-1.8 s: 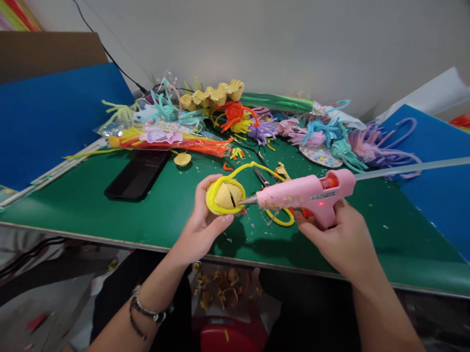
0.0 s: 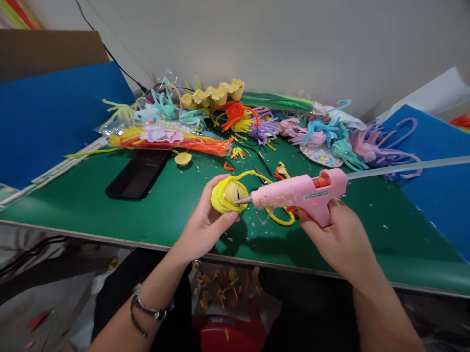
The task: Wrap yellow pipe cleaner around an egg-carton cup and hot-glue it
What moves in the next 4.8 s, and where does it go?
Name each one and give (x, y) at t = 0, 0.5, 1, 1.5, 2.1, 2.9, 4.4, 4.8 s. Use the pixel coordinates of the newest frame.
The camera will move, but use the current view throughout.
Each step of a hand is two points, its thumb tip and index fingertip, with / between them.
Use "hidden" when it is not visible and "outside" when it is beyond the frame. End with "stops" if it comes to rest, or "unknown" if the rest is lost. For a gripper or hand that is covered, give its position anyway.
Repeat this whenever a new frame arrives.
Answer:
pink hot glue gun: (303, 193) (303, 192) (302, 193) (303, 192) (305, 190) (312, 185) (312, 184) (319, 180)
egg-carton cup wrapped in yellow pipe cleaner: (229, 196) (232, 198) (233, 198) (233, 198) (234, 201) (236, 204) (227, 196) (219, 190)
left hand: (242, 210)/(231, 179) (244, 212)/(236, 180) (244, 213)/(236, 181) (243, 213)/(235, 181) (243, 216)/(237, 182) (244, 221)/(238, 184) (234, 210)/(228, 177) (229, 198)/(220, 176)
right hand: (303, 209)/(307, 213) (292, 209)/(309, 216) (295, 211)/(304, 213) (298, 210)/(302, 208) (300, 207)/(307, 209) (306, 205)/(314, 207) (290, 206)/(306, 208) (302, 200)/(318, 204)

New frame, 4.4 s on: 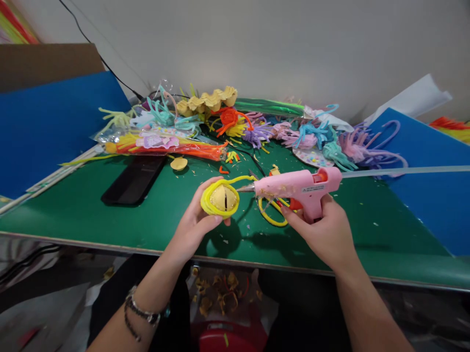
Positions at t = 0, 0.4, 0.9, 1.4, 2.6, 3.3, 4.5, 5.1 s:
pink hot glue gun: (301, 186) (308, 181) (304, 186) (310, 180) (325, 179) stops
egg-carton cup wrapped in yellow pipe cleaner: (220, 199) (214, 194) (220, 196) (209, 191) (220, 216) (242, 226) (242, 233) (246, 236)
left hand: (227, 212)/(222, 181) (223, 201)/(214, 180) (228, 205)/(220, 182) (218, 200)/(208, 177) (218, 237)/(223, 198) (225, 211)/(238, 212) (234, 228)/(229, 221) (240, 234)/(253, 215)
right hand: (282, 207)/(297, 208) (293, 201)/(308, 204) (292, 206)/(306, 209) (291, 198)/(307, 201) (292, 200)/(279, 193) (270, 216)/(258, 216) (267, 222)/(260, 224) (266, 221)/(257, 224)

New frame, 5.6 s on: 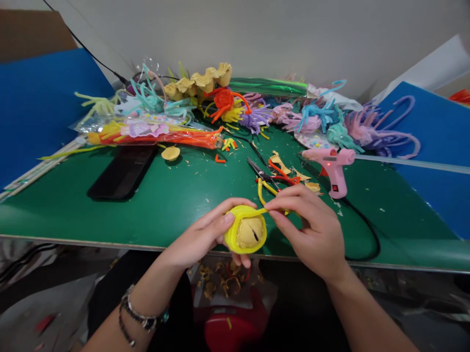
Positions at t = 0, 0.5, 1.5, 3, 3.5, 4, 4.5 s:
egg-carton cup wrapped in yellow pipe cleaner: (245, 230) (247, 243) (244, 235) (236, 233) (235, 228) (237, 226) (240, 234)
left hand: (236, 216)/(254, 212) (248, 230)/(245, 224) (236, 237)/(249, 216) (231, 228)/(249, 206) (229, 226)/(246, 203) (233, 222)/(248, 203) (235, 204)/(243, 190)
right hand: (270, 208)/(265, 212) (258, 220)/(252, 223) (265, 219)/(260, 224) (265, 221)/(262, 225) (264, 221)/(251, 223) stops

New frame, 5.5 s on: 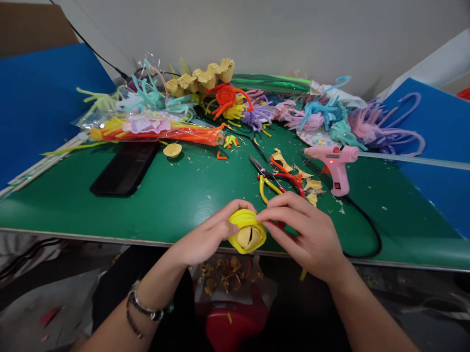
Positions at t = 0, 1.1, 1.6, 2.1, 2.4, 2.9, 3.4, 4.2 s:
egg-carton cup wrapped in yellow pipe cleaner: (247, 232) (241, 211) (243, 213) (246, 213) (245, 212) (247, 215) (247, 217) (250, 227)
left hand: (239, 229)/(253, 217) (214, 186)/(217, 175) (148, 158)/(141, 146) (229, 180)/(233, 184) (254, 230)/(252, 188) (244, 232)/(251, 199) (250, 242)/(250, 203) (243, 230)/(246, 213)
right hand: (265, 219)/(254, 222) (262, 205)/(258, 210) (267, 205)/(260, 211) (269, 204)/(261, 210) (269, 203)/(263, 208) (275, 198)/(268, 202) (271, 205)/(266, 208) (263, 215)/(256, 219)

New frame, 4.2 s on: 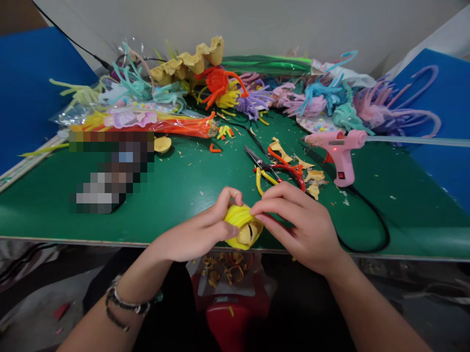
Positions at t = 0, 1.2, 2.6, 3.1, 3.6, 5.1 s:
egg-carton cup wrapped in yellow pipe cleaner: (243, 227) (240, 214) (248, 222) stops
left hand: (236, 229)/(240, 210) (235, 224)/(244, 190) (242, 242)/(262, 205) (241, 241)/(260, 202) (244, 244)/(261, 205) (244, 230)/(249, 204)
right hand: (257, 212)/(250, 217) (264, 205)/(254, 211) (271, 204)/(261, 203) (268, 204)/(264, 211) (262, 208)/(266, 211) (265, 208)/(262, 215)

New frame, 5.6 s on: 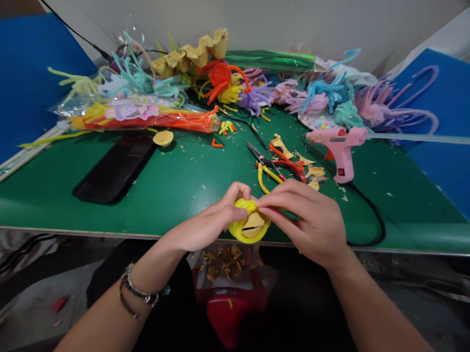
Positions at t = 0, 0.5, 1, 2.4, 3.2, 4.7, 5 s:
egg-carton cup wrapped in yellow pipe cleaner: (250, 221) (246, 217) (249, 211) (250, 208) (254, 208) (254, 216) (254, 214)
left hand: (246, 211)/(247, 204) (244, 209)/(243, 199) (255, 233)/(251, 186) (251, 233)/(256, 190) (252, 231)/(255, 190) (260, 246)/(259, 202) (257, 242)/(256, 199)
right hand: (260, 206)/(255, 210) (264, 203)/(254, 203) (273, 195)/(261, 193) (260, 222)/(249, 192) (262, 225)/(253, 192) (268, 226)/(262, 202) (265, 225)/(261, 200)

